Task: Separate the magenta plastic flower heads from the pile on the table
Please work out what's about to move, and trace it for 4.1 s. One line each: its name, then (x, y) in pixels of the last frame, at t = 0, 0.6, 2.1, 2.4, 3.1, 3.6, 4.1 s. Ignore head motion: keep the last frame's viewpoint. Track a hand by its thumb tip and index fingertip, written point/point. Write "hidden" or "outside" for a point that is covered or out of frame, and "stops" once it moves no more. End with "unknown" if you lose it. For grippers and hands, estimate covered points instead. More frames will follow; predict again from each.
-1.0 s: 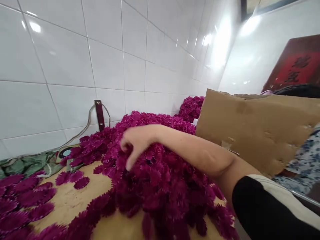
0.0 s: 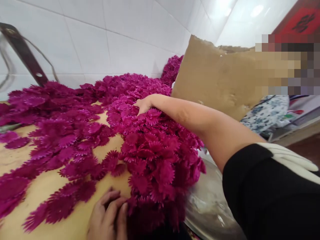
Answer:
heap of magenta flower heads: (158, 150) (191, 155) hidden (131, 105) (165, 137) (209, 177) (238, 199)
left hand: (124, 209)/(123, 199) (184, 191)/(188, 189) unknown
right hand: (135, 117)/(134, 107) (198, 165)/(175, 134) unknown

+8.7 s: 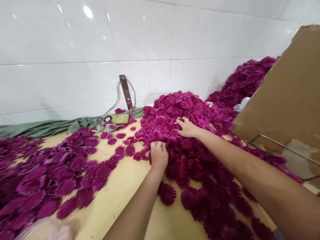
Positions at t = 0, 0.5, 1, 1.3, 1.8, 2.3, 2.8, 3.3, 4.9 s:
clear plastic cup: (44, 231) (44, 231) (44, 231) (44, 231) (44, 231) (44, 231) (49, 239) (92, 221) hidden
heap of magenta flower heads: (182, 133) (186, 140) (181, 132) (181, 132) (181, 132) (181, 132) (181, 132) (181, 132) (174, 136)
magenta plastic flower head: hidden hidden (119, 226) (128, 238) (132, 221) (142, 211) (126, 217) (126, 217) hidden
left hand: (161, 145)/(165, 149) (145, 163)/(144, 172) (116, 210)/(119, 227) (121, 218)/(127, 234) (134, 225)/(137, 213) (141, 208)/(141, 221) outside outside/(68, 225) (157, 180)/(150, 156)
right hand: (173, 132)/(176, 121) outside/(186, 206) (170, 169)/(175, 161) outside/(131, 236) (137, 215)/(142, 230) (135, 218)/(136, 211) (99, 229)/(105, 195) (80, 235)/(88, 224) (174, 112)/(183, 103)

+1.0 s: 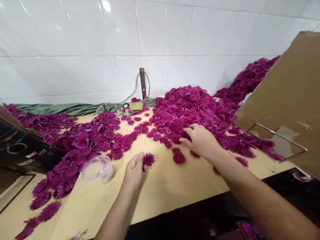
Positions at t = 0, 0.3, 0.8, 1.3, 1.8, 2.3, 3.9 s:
clear plastic cup: (98, 169) (98, 169) (98, 169) (98, 169) (101, 170) (123, 168) hidden
heap of magenta flower heads: (190, 115) (190, 115) (190, 115) (190, 115) (190, 115) (190, 115) (182, 122)
magenta plastic flower head: (149, 160) (155, 166) (155, 160) (160, 158) (151, 159) (151, 159) hidden
left hand: (147, 150)/(146, 164) (151, 153)/(152, 167) (157, 161)/(157, 159) (159, 159)/(159, 166) (111, 177)/(74, 161) (118, 180)/(115, 160) (169, 147)/(163, 131)
right hand: (179, 139)/(183, 135) (151, 168)/(155, 168) (158, 159)/(161, 166) (156, 160)/(157, 158) (136, 162)/(137, 146) (118, 172)/(122, 168) (183, 101)/(192, 94)

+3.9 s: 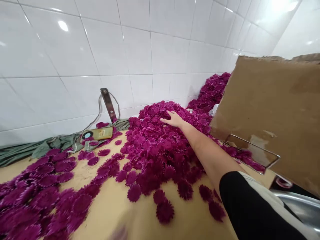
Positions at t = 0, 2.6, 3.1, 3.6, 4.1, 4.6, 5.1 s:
heap of magenta flower heads: (162, 143) outside hidden hidden hidden hidden outside
left hand: (149, 195)/(139, 170) outside (135, 159)/(120, 153) (138, 153)/(129, 150) (138, 154)/(132, 151) (145, 152)/(135, 142) (235, 190)/(213, 169)
right hand: (159, 120)/(167, 111) outside (179, 165)/(172, 144) (172, 108)/(178, 106) (169, 127)/(169, 124) (178, 127)/(181, 124) (214, 181)/(206, 172)

